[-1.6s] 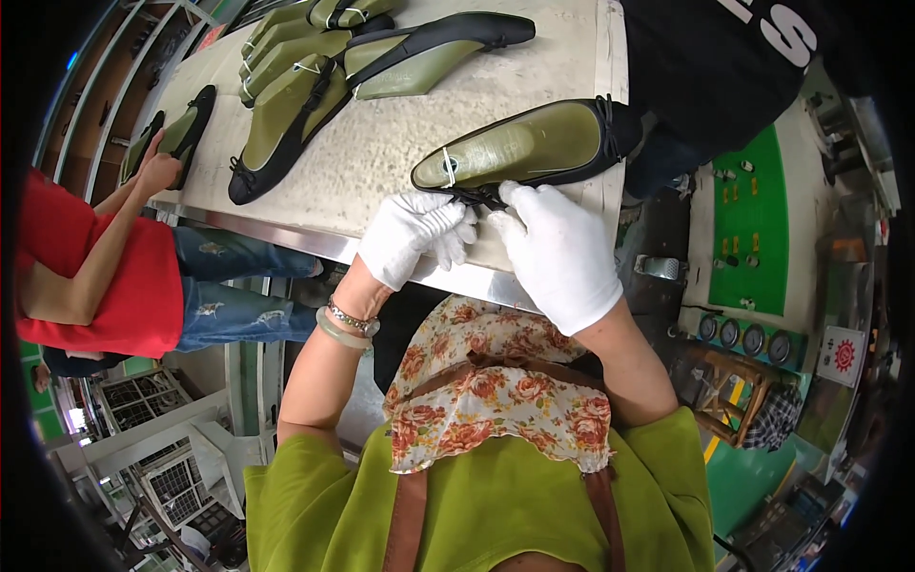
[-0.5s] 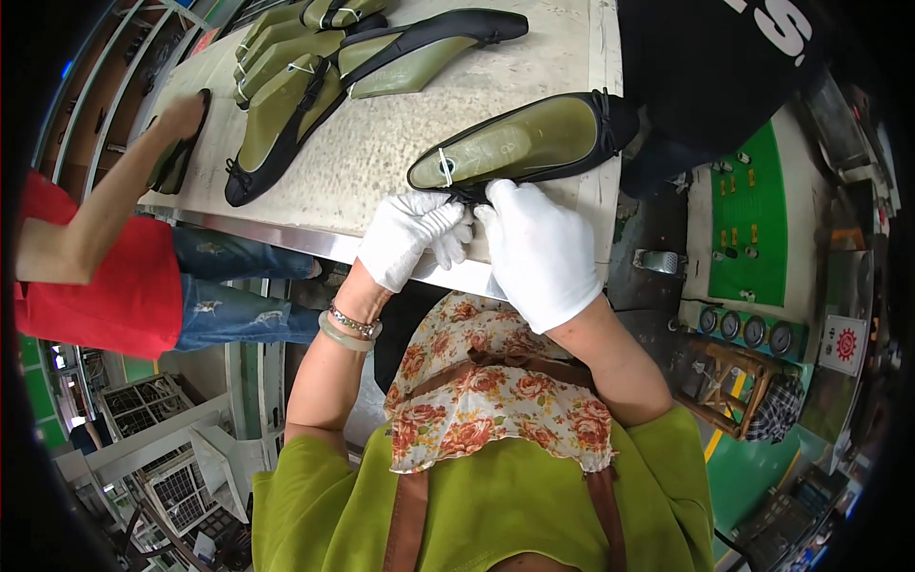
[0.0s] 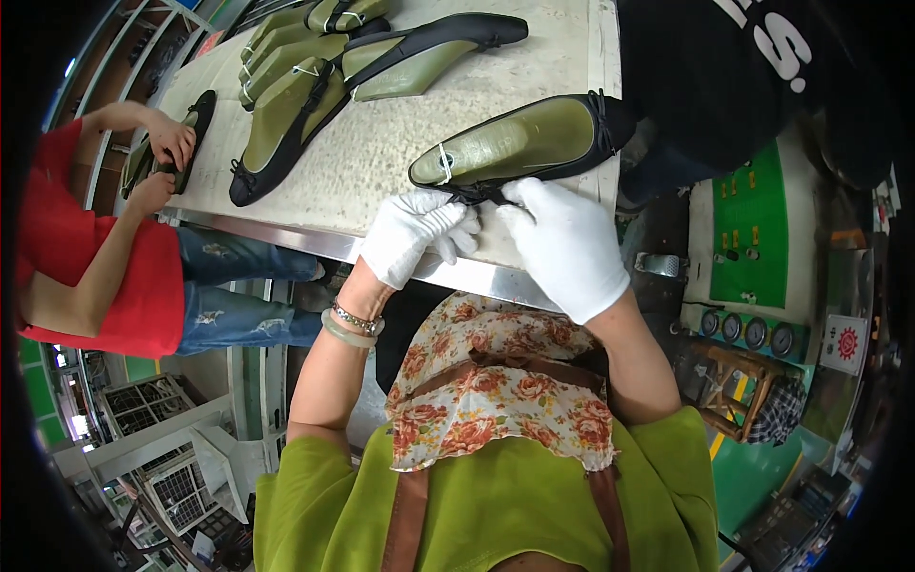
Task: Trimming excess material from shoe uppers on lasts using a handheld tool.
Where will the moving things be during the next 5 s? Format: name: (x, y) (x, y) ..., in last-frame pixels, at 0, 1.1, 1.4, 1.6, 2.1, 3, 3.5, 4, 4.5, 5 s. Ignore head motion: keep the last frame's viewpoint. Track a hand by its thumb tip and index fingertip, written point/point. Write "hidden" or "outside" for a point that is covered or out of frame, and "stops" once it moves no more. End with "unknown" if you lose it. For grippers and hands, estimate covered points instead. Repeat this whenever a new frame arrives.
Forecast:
small metal thread snips: (493, 202) (477, 140) (469, 146) (469, 150) (495, 145) (552, 137) (500, 141) (477, 163) (475, 188) (463, 224)
black slingback shoe on green last: (520, 144) (366, 117) stops
black slingback shoe on green last: (430, 51) (433, 41) (451, 30) (426, 16) (465, 162) (438, 161) (485, 124) stops
left hand: (462, 211)/(471, 223) (445, 69)/(414, 15) (485, 44)/(456, 20) outside (520, 123)/(523, 123) (405, 168)/(374, 135) (367, 132)/(364, 119) (422, 154)/(449, 179) (412, 168)/(438, 185) (433, 178)/(448, 187)
right hand: (507, 215)/(513, 202) (467, 147)/(471, 128) (459, 152)/(465, 136) (457, 156)/(467, 142) (585, 67)/(578, 61) (526, 143)/(531, 131) (480, 147)/(481, 126) (470, 176)/(462, 153) (482, 193)/(461, 169) (488, 214)/(454, 190)

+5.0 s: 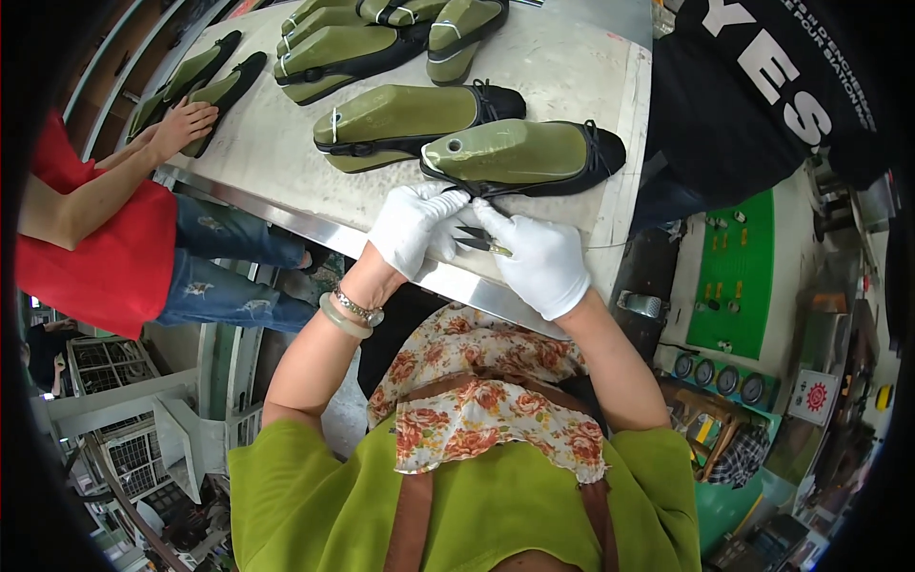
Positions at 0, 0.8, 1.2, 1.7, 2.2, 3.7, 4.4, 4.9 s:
small metal thread snips: (483, 242) (473, 223) hidden hidden hidden hidden (486, 232) (548, 204)
black slingback shoe on green last: (523, 157) (511, 141) (532, 142) (546, 144) (542, 147) (532, 148) (552, 169) (513, 153)
left hand: (463, 192)/(474, 204) (456, 192)/(471, 210) (461, 192)/(462, 223) (457, 210)/(461, 230) (460, 213)/(463, 231) (461, 210)/(463, 231) (460, 213)/(461, 231) (454, 191)/(463, 200)
right hand: (507, 237)/(481, 208) (489, 211)/(493, 188) (494, 226)/(490, 200) (493, 236)/(500, 208) (497, 233)/(498, 209) (487, 222)/(500, 221) (495, 218)/(501, 210) (525, 207)/(539, 190)

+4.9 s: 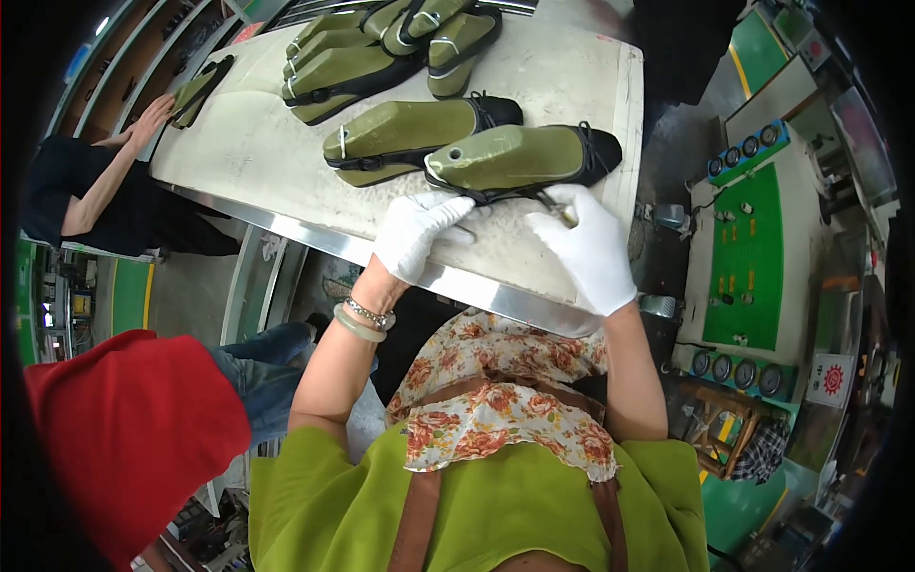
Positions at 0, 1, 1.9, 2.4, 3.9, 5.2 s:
small metal thread snips: (558, 209) (452, 154) (568, 145) (621, 188) (534, 197) hidden
black slingback shoe on green last: (522, 160) (411, 143) (217, 136) stops
black slingback shoe on green last: (433, 17) (433, 17) outside (549, 171) (544, 168) (541, 190)
left hand: (468, 202)/(476, 210) (333, 113)/(315, 136) outside (506, 167)/(490, 128) (477, 184)/(493, 203) (481, 238)/(486, 254)
right hand: (536, 213)/(548, 196) (436, 158)/(449, 158) (555, 147)/(567, 151) (599, 178)/(600, 171) (524, 198)/(526, 181) (521, 247)/(524, 238)

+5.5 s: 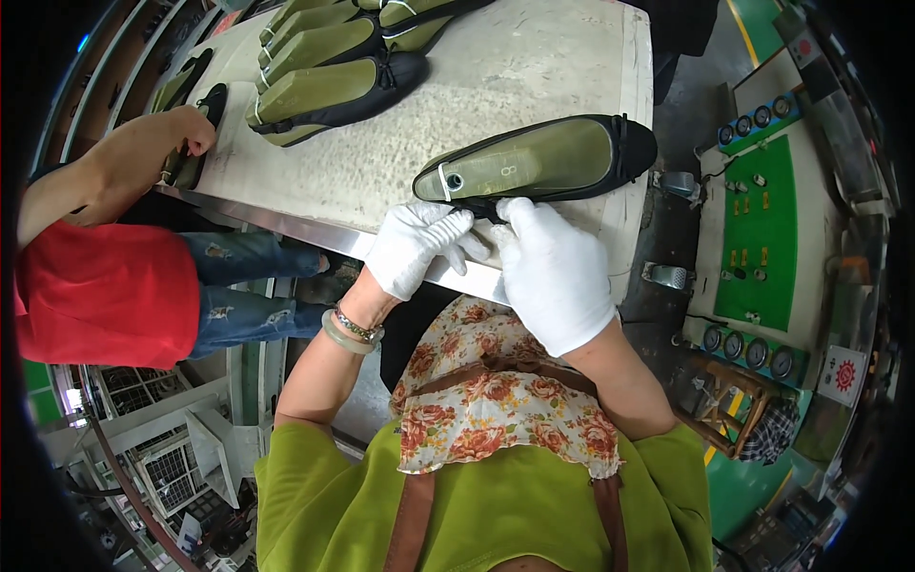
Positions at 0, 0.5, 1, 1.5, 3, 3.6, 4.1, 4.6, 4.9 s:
small metal thread snips: hidden hidden hidden (501, 218) (444, 148) (552, 136) (551, 132) (619, 115) (658, 176)
black slingback shoe on green last: (535, 162) (533, 159) (532, 157) (532, 155) (360, 126) (342, 139) stops
black slingback shoe on green last: (426, 17) (426, 17) (426, 17) (426, 17) (426, 17) outside outside (518, 22) (558, 124)
left hand: (468, 216)/(478, 233) (467, 211)/(478, 230) (469, 212)/(477, 231) (467, 210)/(476, 224) (296, 173)/(315, 175) (431, 19)/(404, 6) (514, 27)/(513, 4) (531, 49)/(528, 37) (614, 170)/(605, 164)
right hand: (504, 234)/(511, 226) (494, 235)/(507, 222) (512, 216)/(513, 206) (519, 219)/(523, 206) (433, 160)/(430, 141) (549, 143)/(552, 124) (548, 141)/(551, 121) (602, 106)/(615, 103) (642, 168)/(654, 155)

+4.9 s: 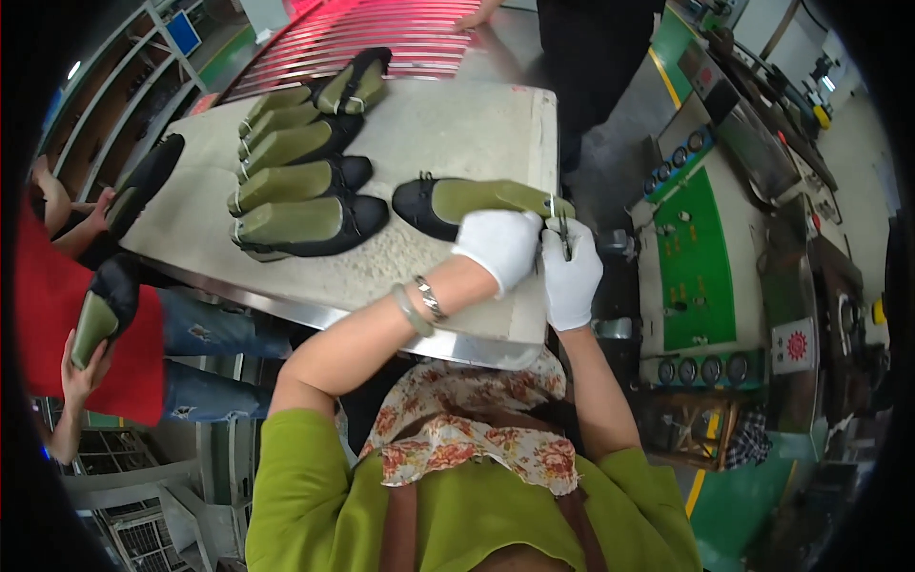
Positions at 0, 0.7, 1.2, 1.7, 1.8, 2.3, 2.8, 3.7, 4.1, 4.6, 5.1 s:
small metal thread snips: (563, 235) (524, 246) (560, 258) (558, 291) (525, 299) (518, 272) hidden hidden hidden hidden (528, 268)
black slingback shoe on green last: (479, 207) (480, 216) (508, 214) (484, 252) (449, 264) (424, 270) (430, 272) (432, 271) (433, 269) (434, 262) (393, 205)
left hand: (527, 237)/(520, 234) (481, 236)/(464, 235) (537, 230)/(544, 254) (526, 267)/(539, 288) (488, 274)/(504, 292) (472, 271)/(491, 284) (482, 272)/(509, 301) (487, 274)/(509, 300) (488, 276)/(509, 294) (488, 264)/(508, 277) (431, 170)/(454, 171)
right hand: (549, 231)/(558, 218) (545, 250)/(538, 241) (573, 260)/(563, 243) (559, 285)/(552, 271) (527, 291)/(522, 276) (513, 287)/(511, 255) (520, 288)/(512, 262) (513, 288)/(506, 263) (520, 290)/(507, 270) (558, 269)/(555, 253) (527, 276)/(533, 261)

